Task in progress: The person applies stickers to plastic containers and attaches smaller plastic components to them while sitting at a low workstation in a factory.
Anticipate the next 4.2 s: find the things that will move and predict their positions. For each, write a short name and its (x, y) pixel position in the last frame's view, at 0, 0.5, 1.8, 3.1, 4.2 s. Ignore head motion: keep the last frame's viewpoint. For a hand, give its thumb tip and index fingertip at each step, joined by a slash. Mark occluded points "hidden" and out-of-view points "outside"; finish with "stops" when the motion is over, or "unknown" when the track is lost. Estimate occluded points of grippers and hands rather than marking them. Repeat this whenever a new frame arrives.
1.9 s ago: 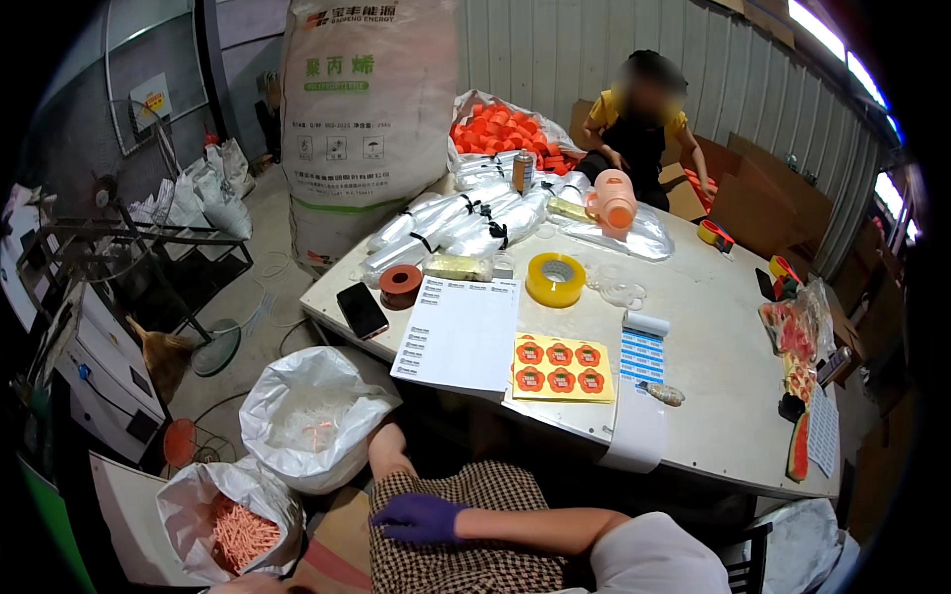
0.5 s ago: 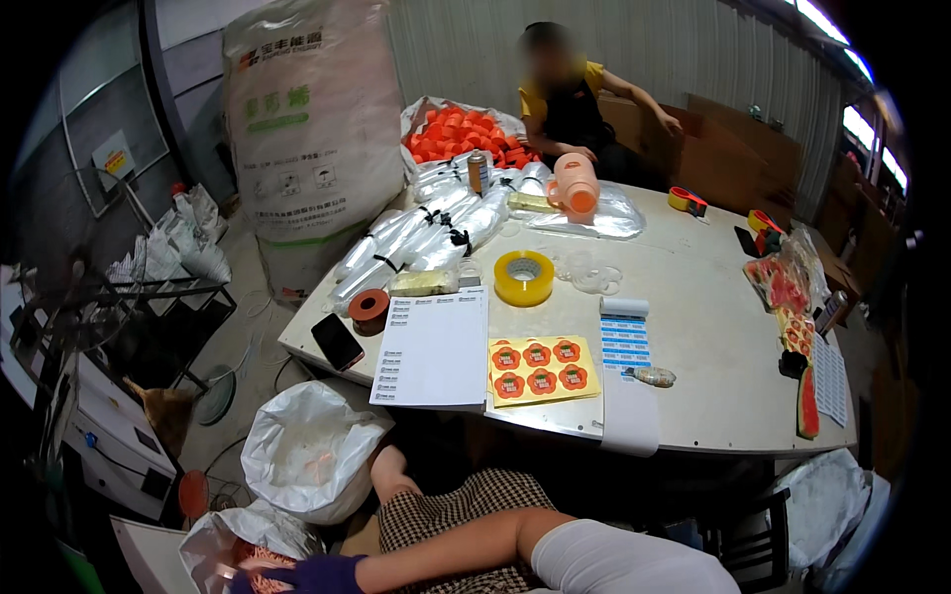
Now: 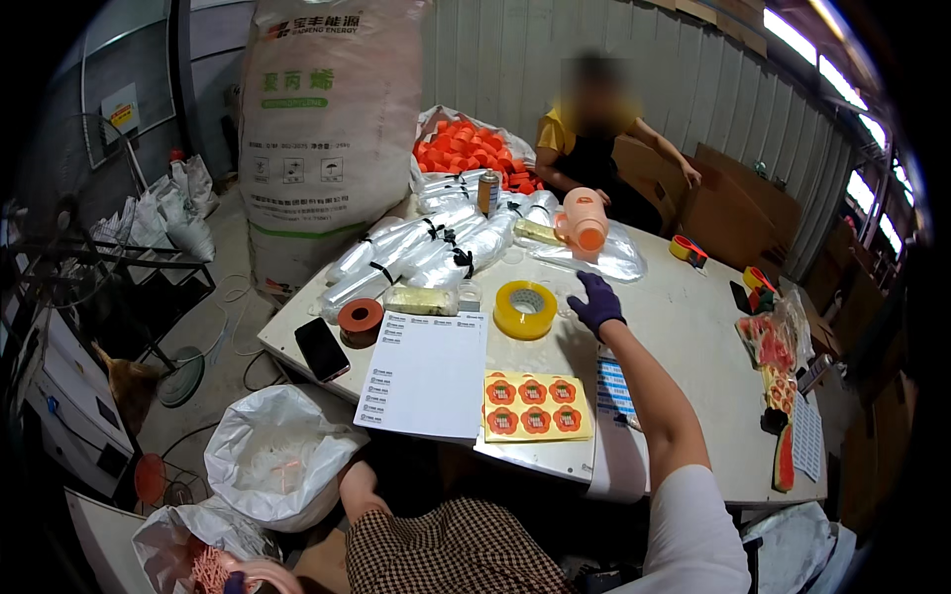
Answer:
pink plastic thermos shell with handle: (262, 579) (316, 582) (328, 573) (342, 560) (526, 509)
clear plastic ring: hidden (537, 328) (361, 576) hidden hidden
left hand: outside/(235, 578) outside/(303, 577) (389, 588)/(356, 562) (405, 592)/(376, 561) (499, 564)/outside
right hand: (562, 303)/(569, 279) (549, 336)/(550, 338) outside/(359, 578) outside/(395, 591) (614, 427)/(621, 418)

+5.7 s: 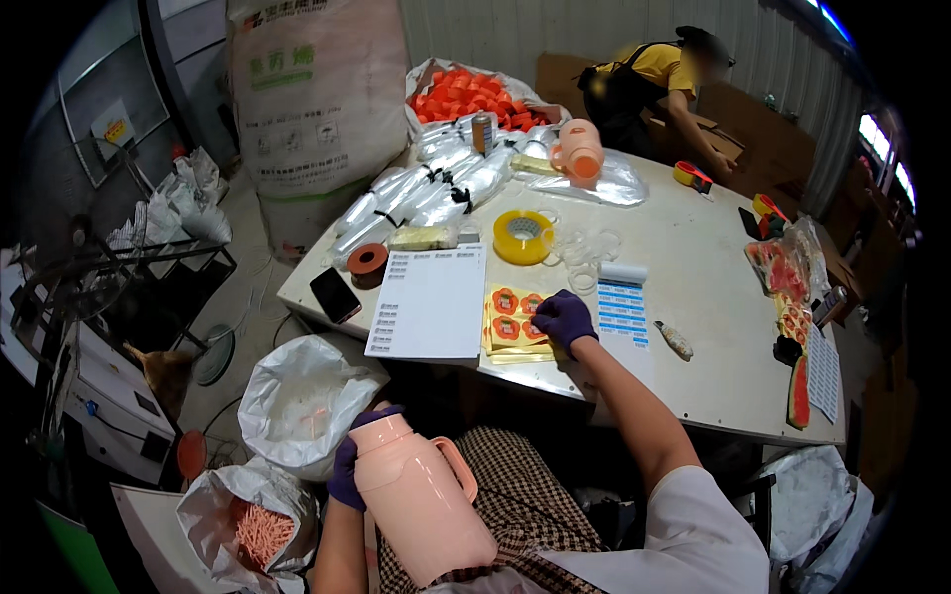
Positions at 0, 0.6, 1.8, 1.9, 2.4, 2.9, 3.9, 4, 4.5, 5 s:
pink plastic thermos shell with handle: (421, 502) (414, 473) (411, 507) (406, 505) (399, 484) (332, 346) (372, 421) (373, 445) (422, 506) (418, 505)
small knife with wrapped handle: (675, 342) (675, 342) (675, 342) (675, 342) (675, 342) (476, 274) (506, 350) (510, 382) (441, 488) (480, 455)
orange flower sticker: (533, 328) (556, 340) (442, 504) (437, 503) (436, 481) hidden hidden hidden hidden hidden
left hand: (345, 438)/(379, 420) (342, 447)/(376, 424) (344, 448)/(372, 436) (348, 452)/(366, 440) (337, 438)/(349, 428) (288, 339)/(271, 350) (327, 330)/(318, 332) (336, 352)/(330, 350) (374, 417)/(380, 446) (379, 429)/(380, 441)
right hand: (534, 320)/(539, 314) (547, 311)/(537, 319) (453, 513)/(442, 459) (460, 547)/(439, 501) (682, 339)/(696, 309) (481, 289)/(474, 275) (517, 372)/(499, 344) (511, 399)/(492, 373) (450, 506)/(419, 492) (498, 463)/(455, 451)

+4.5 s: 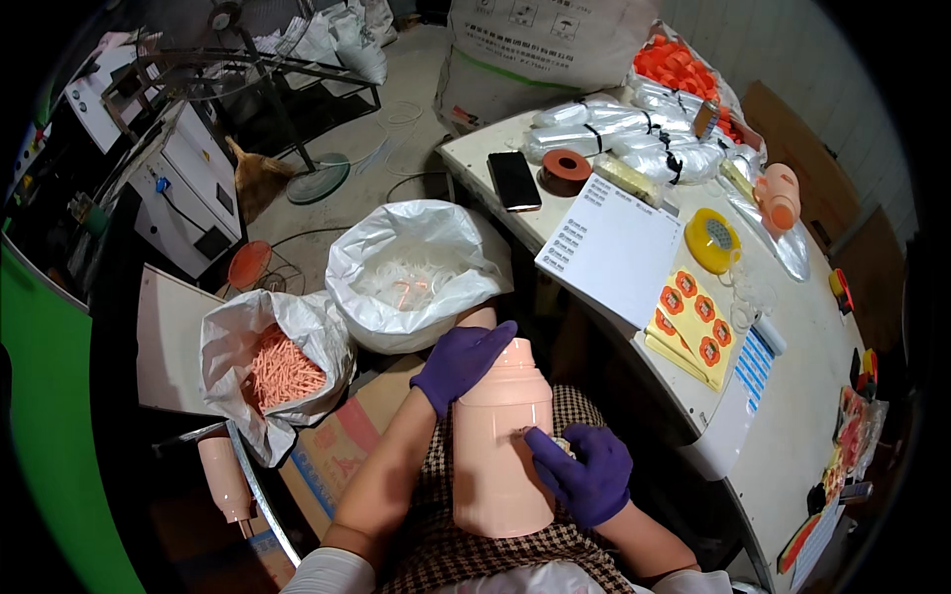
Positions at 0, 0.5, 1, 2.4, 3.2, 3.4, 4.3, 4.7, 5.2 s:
pink plastic thermos shell with handle: (502, 443) (496, 442) (528, 438) hidden (832, 318) stops
pink plastic thermos shell with handle: (224, 475) (224, 475) hidden (205, 475) (366, 481) (402, 461) (254, 403) (428, 449) hidden
small knife with wrapped handle: (551, 441) (590, 422) (747, 428) stops
small black-print logo label: (520, 432) (506, 422) (540, 456) hidden hidden hidden hidden hidden (838, 318)
left hand: (508, 325)/(487, 355) (507, 339)/(491, 350) (620, 423)/(627, 327) (213, 524)/(224, 519) (384, 492)/(354, 471) (421, 477)/(384, 464) (257, 419)/(238, 407) (420, 460)/(407, 437) (449, 463)/(438, 422)
right hand: (542, 462)/(532, 435) (599, 439)/(573, 406) (651, 426)/(673, 378) unknown

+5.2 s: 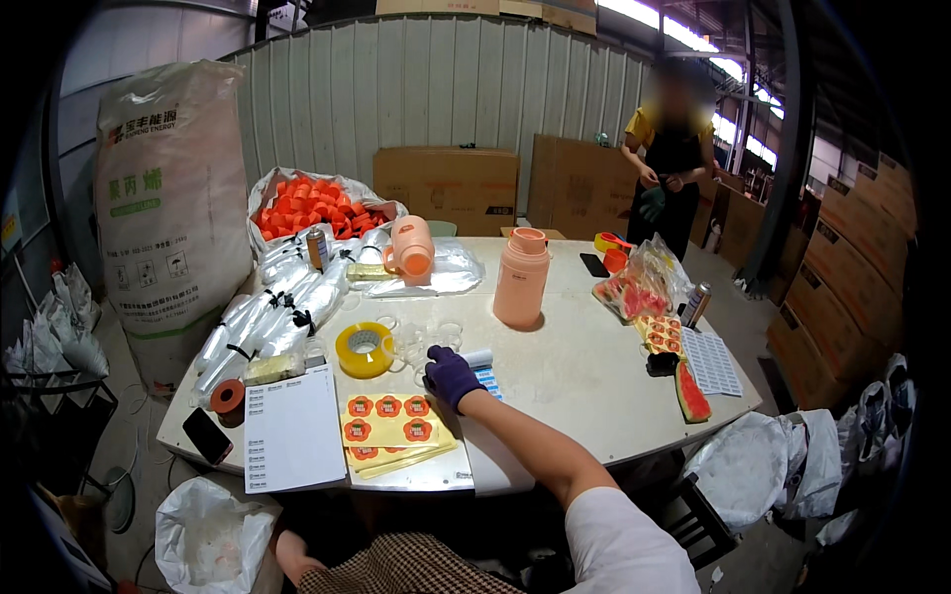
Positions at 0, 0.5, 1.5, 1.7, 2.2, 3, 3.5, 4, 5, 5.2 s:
pink plastic thermos shell with handle: hidden hidden outside outside outside (403, 491) (426, 518) (428, 520) outside outside
small blue label sticker: hidden hidden hidden hidden hidden (498, 413) (506, 417) (423, 468) hidden hidden
left hand: outside outside outside outside outside (440, 581)/(458, 572) outside outside (247, 591)/(262, 591) (221, 592)/(220, 566)
right hand: (428, 381)/(430, 374) (434, 390)/(429, 379) outside outside outside (525, 418)/(527, 389) (507, 418)/(511, 410) (420, 463)/(428, 460) (415, 415)/(416, 404) (417, 419)/(419, 405)

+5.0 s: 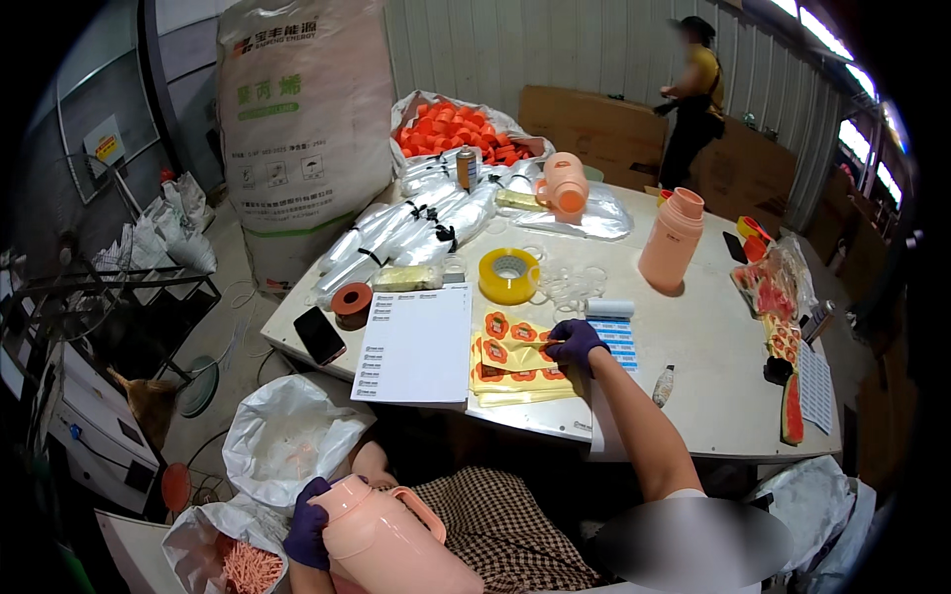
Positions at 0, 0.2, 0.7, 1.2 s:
pink plastic thermos shell with handle: (394, 545) (390, 518) (526, 327) (426, 483)
yellow sheet of orange flower stickers: (523, 342) (513, 349) (538, 370) (512, 364)
orange flower sticker: (550, 353) (543, 361) (559, 408) (582, 484)
left hand: (319, 500)/(333, 501) (296, 501)/(302, 472) (587, 298)/(559, 272) (354, 419)/(374, 390)
right hand: (546, 354)/(549, 343) (547, 359)/(552, 345) (560, 366)/(557, 359) (578, 472)/(579, 387)

